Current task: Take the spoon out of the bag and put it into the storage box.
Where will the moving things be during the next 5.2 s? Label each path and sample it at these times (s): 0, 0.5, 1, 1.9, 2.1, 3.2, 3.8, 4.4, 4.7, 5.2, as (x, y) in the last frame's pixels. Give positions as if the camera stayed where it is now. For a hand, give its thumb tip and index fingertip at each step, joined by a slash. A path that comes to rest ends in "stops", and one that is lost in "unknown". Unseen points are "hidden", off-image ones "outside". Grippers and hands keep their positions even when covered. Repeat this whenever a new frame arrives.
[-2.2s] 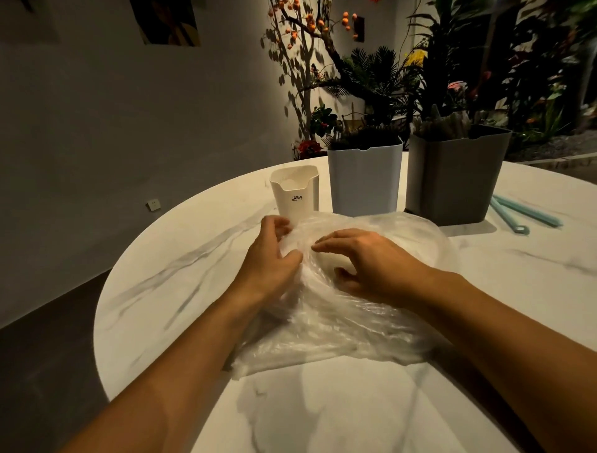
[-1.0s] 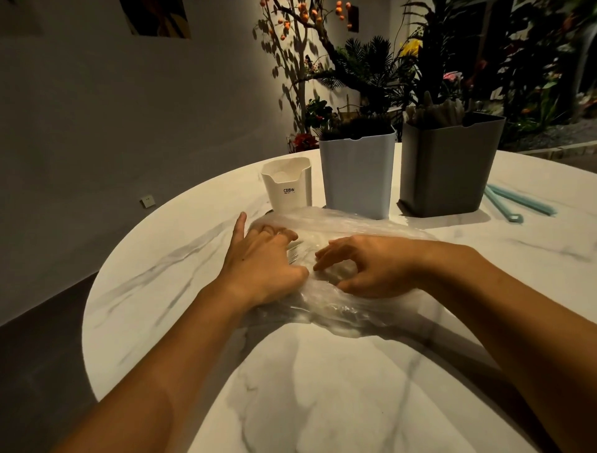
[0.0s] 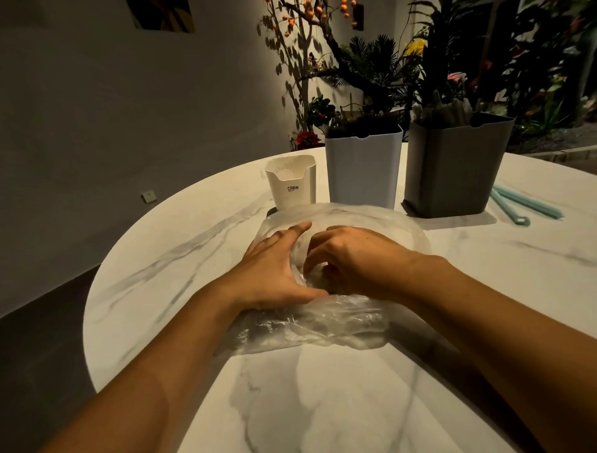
translucent plastic bag: (331, 294) (347, 288) (351, 302) stops
clear plastic spoons: hidden hidden (328, 226) (314, 220) (318, 220) (326, 231) (344, 241) (336, 246) (334, 252) (334, 246)
left hand: (332, 294)/(311, 219) (338, 249)/(318, 219) (293, 213)/(321, 221) (318, 224)/(313, 218) (314, 216)/(315, 211) (323, 219)/(336, 218) (342, 230)/(351, 226) (327, 241)/(349, 246) (323, 222)/(343, 220) (329, 229)/(345, 222)
right hand: (312, 282)/(295, 263) (317, 262)/(303, 248) (341, 208)/(336, 204) (340, 215)/(338, 220) (337, 221)/(336, 219) (332, 215)/(337, 212) (337, 223)/(328, 205) (327, 232)/(323, 213) (319, 235)/(312, 214) (340, 222)/(318, 210)

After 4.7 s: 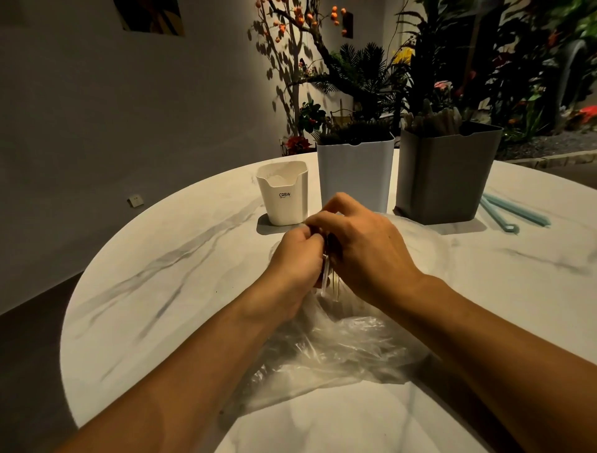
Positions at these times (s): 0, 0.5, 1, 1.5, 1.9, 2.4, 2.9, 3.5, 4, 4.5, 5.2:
translucent plastic bag: (336, 319) (336, 319) (336, 319) (336, 319) (336, 319) (336, 319) (336, 319) (336, 319) (336, 319) (336, 319) (342, 299)
clear plastic spoons: (326, 262) (326, 255) (330, 269) (334, 270) (322, 224) (307, 165) (283, 151) (281, 171) hidden hidden hidden
left hand: (316, 230)/(336, 228) (322, 237)/(338, 231) (325, 230)/(337, 228) (345, 262)/(346, 213) (328, 231)/(323, 192) (307, 163)/(318, 182) (274, 142)/(283, 139) (260, 160)/(274, 159) (243, 162)/(262, 160) (323, 214)/(329, 223) (326, 290)/(335, 219)
right hand: (311, 244)/(305, 222) (332, 231)/(310, 218) (331, 237)/(323, 214) (331, 249)/(314, 234) (320, 230)/(317, 224) (308, 150)/(296, 140) (280, 130)/(274, 119) (280, 160)/(275, 159) (281, 146)/(277, 145) (338, 230)/(346, 242) (323, 272)/(304, 248)

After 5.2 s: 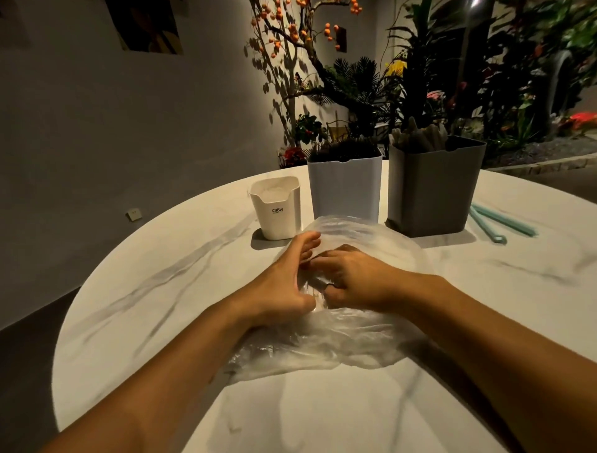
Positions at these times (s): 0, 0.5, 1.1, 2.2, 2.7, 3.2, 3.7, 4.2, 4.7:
clear plastic spoons: hidden hidden hidden (298, 243) (299, 234) (284, 239) (296, 249) (307, 245) (323, 243)
left hand: (318, 306)/(326, 234) (300, 298)/(309, 270) (305, 295)/(305, 264) (298, 232)/(305, 232) (269, 232)/(285, 232) (293, 229)/(299, 229) (300, 234)/(311, 247) (320, 256)/(315, 221) (319, 250)/(331, 266)
right hand: (316, 288)/(296, 263) (318, 292)/(310, 280) (316, 302)/(300, 294) (316, 249)/(303, 246) (333, 230)/(326, 222) (303, 250)/(300, 249) (293, 271)/(289, 267) (296, 230)/(307, 234) (321, 227)/(319, 209)

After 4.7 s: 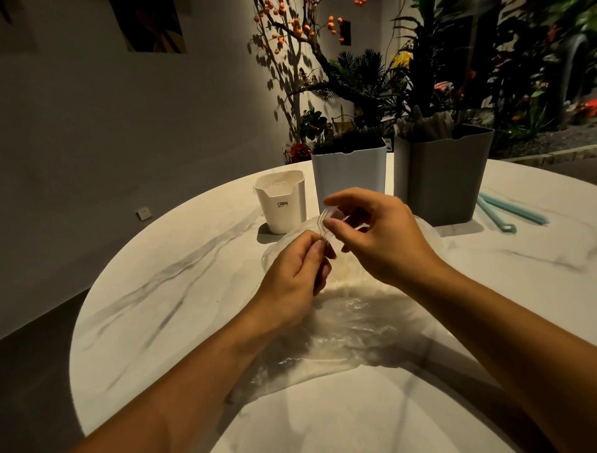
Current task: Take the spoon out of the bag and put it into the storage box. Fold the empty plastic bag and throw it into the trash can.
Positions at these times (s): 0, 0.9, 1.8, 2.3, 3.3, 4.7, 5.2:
translucent plastic bag: (345, 313) (345, 313) (345, 313) (345, 313) (343, 289) (339, 303) (342, 299)
clear plastic spoons: (327, 234) (293, 205) (276, 170) (277, 185) hidden hidden hidden
left hand: (324, 241)/(336, 256) (296, 196)/(309, 206) (271, 165)/(276, 164) (266, 179)/(275, 174) (309, 335)/(333, 278) (335, 295)/(325, 253) (341, 300)/(319, 250)
right hand: (325, 218)/(323, 200) (287, 181)/(271, 173) (268, 154)/(266, 150) (281, 179)/(273, 175) (350, 295)/(321, 283) (319, 282)/(310, 239) (324, 254)/(325, 228)

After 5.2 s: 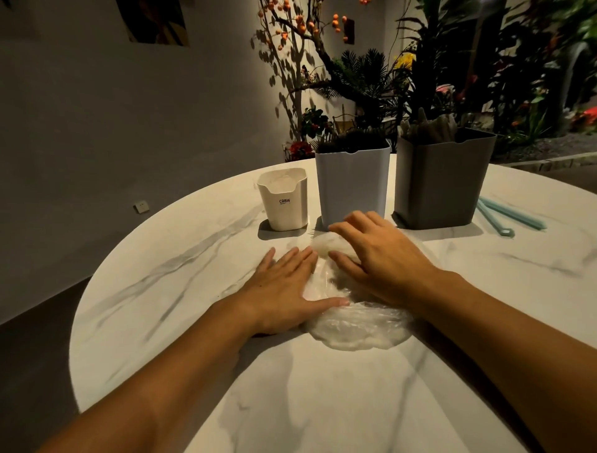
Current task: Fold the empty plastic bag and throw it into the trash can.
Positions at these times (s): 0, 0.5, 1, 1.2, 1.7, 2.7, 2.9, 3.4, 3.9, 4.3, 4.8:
translucent plastic bag: (340, 297) (341, 301) (332, 291) (333, 291) (324, 282) (345, 263) (340, 265) (341, 263) (338, 256) (328, 261) (317, 266)
left hand: (342, 298)/(320, 248) (327, 284)/(315, 250) (359, 301)/(332, 247) (356, 311)/(327, 251) (297, 251)/(296, 232) (318, 271)/(315, 275) (320, 278)/(306, 273) (319, 274)/(324, 263) (332, 289)/(328, 274) (326, 281)/(317, 253) (302, 249)/(293, 240)
right hand: (326, 253)/(326, 227) (328, 260)/(324, 240) (326, 300)/(321, 255) (331, 262)/(323, 238) (336, 281)/(330, 247) (319, 277)/(316, 272) (315, 258)/(315, 244) (324, 252)/(324, 246) (324, 269)/(325, 261) (334, 262)/(332, 254) (338, 258)/(333, 253)

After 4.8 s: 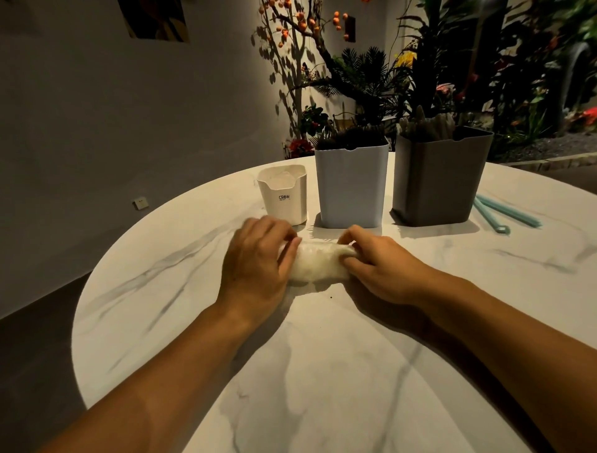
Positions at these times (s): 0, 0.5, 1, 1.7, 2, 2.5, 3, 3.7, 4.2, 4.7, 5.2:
translucent plastic bag: (315, 262) (315, 246) (327, 246) (406, 219) (462, 220) (466, 220) (462, 214) outside outside outside outside
teal bag sealing clip: (501, 213) (501, 213) (501, 213) (501, 213) (501, 213) (494, 209) (499, 214) outside outside outside outside
left hand: (301, 244)/(292, 235) (335, 251)/(309, 210) (315, 228)/(332, 225) (407, 228)/(402, 195) (461, 223)/(459, 203) (466, 204)/(454, 203) (471, 217)/(446, 194) outside outside outside outside
right hand: (336, 253)/(332, 248) (326, 241)/(316, 226) (330, 247)/(329, 226) (434, 227)/(435, 225) (501, 230)/(506, 204) (483, 223)/(493, 211) (500, 222)/(510, 225) outside outside outside outside

